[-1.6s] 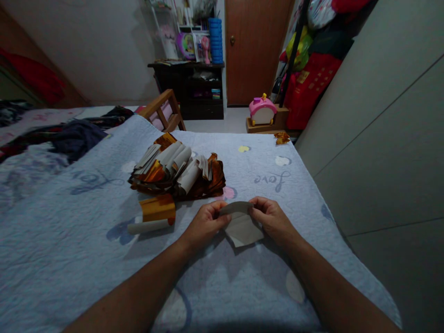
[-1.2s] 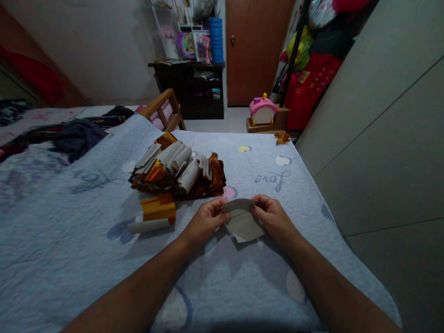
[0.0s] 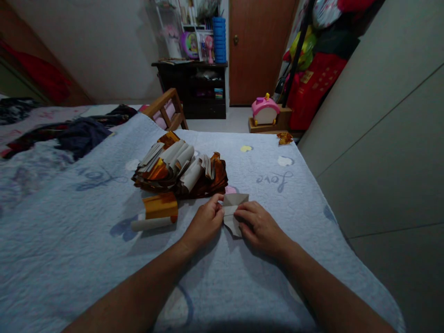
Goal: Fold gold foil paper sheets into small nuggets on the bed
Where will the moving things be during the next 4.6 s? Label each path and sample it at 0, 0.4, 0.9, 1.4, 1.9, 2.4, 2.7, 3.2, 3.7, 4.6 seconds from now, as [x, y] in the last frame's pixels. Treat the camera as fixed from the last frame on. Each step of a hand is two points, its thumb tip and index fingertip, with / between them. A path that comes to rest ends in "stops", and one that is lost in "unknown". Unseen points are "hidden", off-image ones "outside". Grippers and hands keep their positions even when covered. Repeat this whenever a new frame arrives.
left hand: [227, 211]/[230, 203] [222, 209]/[227, 200] [224, 217]/[235, 216] [230, 217]/[233, 220] [224, 233]/[234, 223] [230, 221]/[230, 226] [225, 221]/[227, 224] [231, 219]/[232, 215] [229, 216]/[229, 217] [227, 214]/[228, 215]
right hand: [242, 223]/[232, 220] [240, 222]/[231, 221] [241, 223]/[231, 221] [249, 218]/[237, 218] [251, 221]/[240, 218] [246, 235]/[241, 220] [248, 216]/[243, 219] [247, 213]/[245, 216] [248, 213]/[247, 215] [248, 213]/[243, 205]

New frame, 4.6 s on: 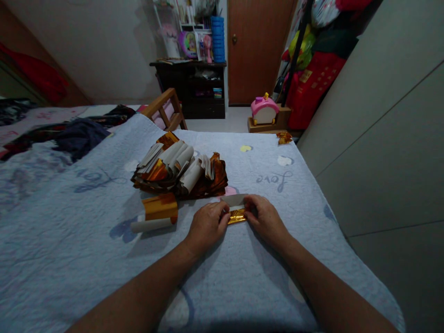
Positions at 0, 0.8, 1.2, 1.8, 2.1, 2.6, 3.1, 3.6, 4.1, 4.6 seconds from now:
left hand: [227, 215]/[228, 215] [239, 225]/[247, 218] [237, 222]/[245, 216] [233, 216]/[245, 204] [233, 213]/[243, 201] [240, 214]/[237, 198] [242, 215]/[238, 202] [242, 219]/[240, 216] stops
right hand: [249, 213]/[243, 205] [248, 212]/[243, 203] [259, 207]/[253, 205] [250, 215]/[240, 211] [250, 210]/[241, 210] [248, 211]/[247, 209] [246, 211]/[244, 212] [247, 212]/[248, 216] stops

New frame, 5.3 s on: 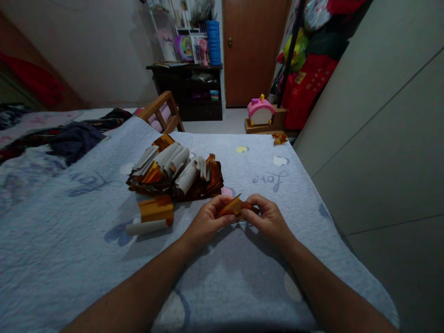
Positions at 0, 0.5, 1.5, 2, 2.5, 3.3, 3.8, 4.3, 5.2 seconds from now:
left hand: [238, 218]/[235, 204] [237, 217]/[231, 193] [235, 215]/[236, 211] [238, 219]/[238, 209] [238, 216]/[239, 208] [231, 207]/[227, 207] [232, 209]/[228, 202] [228, 207]/[221, 194] [232, 210]/[227, 202]
right hand: [242, 211]/[246, 213] [244, 210]/[244, 209] [247, 205]/[248, 210] [238, 214]/[238, 212] [249, 204]/[250, 210] [244, 218]/[239, 197] [243, 212]/[241, 204] [244, 213]/[243, 204] [244, 207]/[253, 191]

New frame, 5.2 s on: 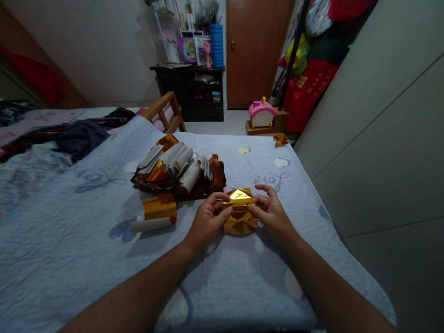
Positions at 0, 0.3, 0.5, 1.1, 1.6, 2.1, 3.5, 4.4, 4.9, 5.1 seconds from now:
gold foil paper sheet with grey backing: [239, 210] [239, 210] [239, 211] [240, 213] [240, 206] [240, 202] [240, 201] [237, 195] [241, 197] [242, 198]
left hand: [235, 209]/[230, 201] [235, 208]/[227, 193] [237, 209]/[227, 194] [236, 210]/[235, 211] [235, 207]/[232, 210] [234, 211]/[236, 207] [228, 209]/[231, 208] [233, 204]/[229, 201] [238, 211]/[235, 205] [238, 212]/[235, 207]
right hand: [247, 206]/[255, 191] [244, 211]/[242, 203] [243, 211]/[237, 204] [245, 209]/[239, 206] [243, 215]/[237, 204] [250, 207]/[244, 206] [249, 207]/[247, 204] [251, 209]/[247, 197] [240, 212]/[237, 199] [241, 210]/[238, 198]

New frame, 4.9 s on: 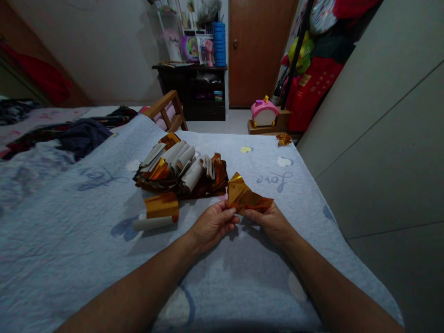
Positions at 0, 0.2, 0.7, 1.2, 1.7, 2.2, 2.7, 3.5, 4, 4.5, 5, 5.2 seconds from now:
gold foil paper sheet with grey backing: [244, 197] [245, 198] [243, 198] [243, 202] [242, 207] [242, 212] [241, 211] [243, 212] [243, 208] stops
left hand: [240, 211]/[238, 205] [241, 212]/[237, 207] [238, 209]/[234, 206] [234, 207]/[231, 206] [228, 216]/[235, 215] [228, 219]/[234, 221] [231, 225]/[235, 223] [237, 224]/[241, 226] [234, 218]/[235, 223] [234, 220]/[235, 224] [235, 223]/[238, 227] [236, 223]/[241, 226]
right hand: [243, 212]/[240, 199] [244, 210]/[241, 198] [250, 206]/[244, 201] [255, 205]/[254, 197] [260, 214]/[254, 214] [257, 229]/[251, 223] [255, 226]/[248, 230] [262, 202]/[257, 207] [263, 204]/[256, 209] [261, 206]/[252, 206] [256, 206]/[246, 207] [262, 208]/[250, 205]

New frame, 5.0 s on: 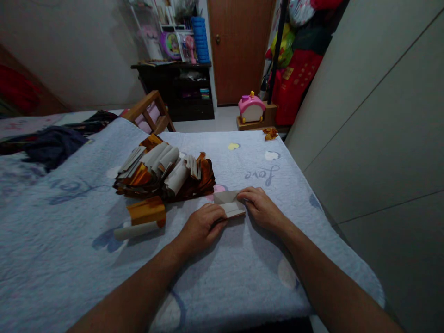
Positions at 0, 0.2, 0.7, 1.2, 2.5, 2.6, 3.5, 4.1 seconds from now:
gold foil paper sheet with grey backing: [230, 204] [230, 204] [230, 206] [230, 207] [229, 210] [230, 214] [230, 217] [224, 205]
left hand: [224, 221]/[227, 225] [225, 221]/[230, 223] [226, 221]/[229, 223] [224, 217]/[225, 220] [227, 222]/[224, 226] [223, 215]/[224, 225] [220, 216]/[220, 200] [224, 208]/[220, 195]
right hand: [244, 202]/[235, 204] [250, 203]/[239, 201] [246, 217]/[242, 221] [241, 214]/[237, 221] [245, 223]/[245, 223] [241, 219]/[245, 222] [243, 213]/[240, 209] [235, 211]/[234, 196]

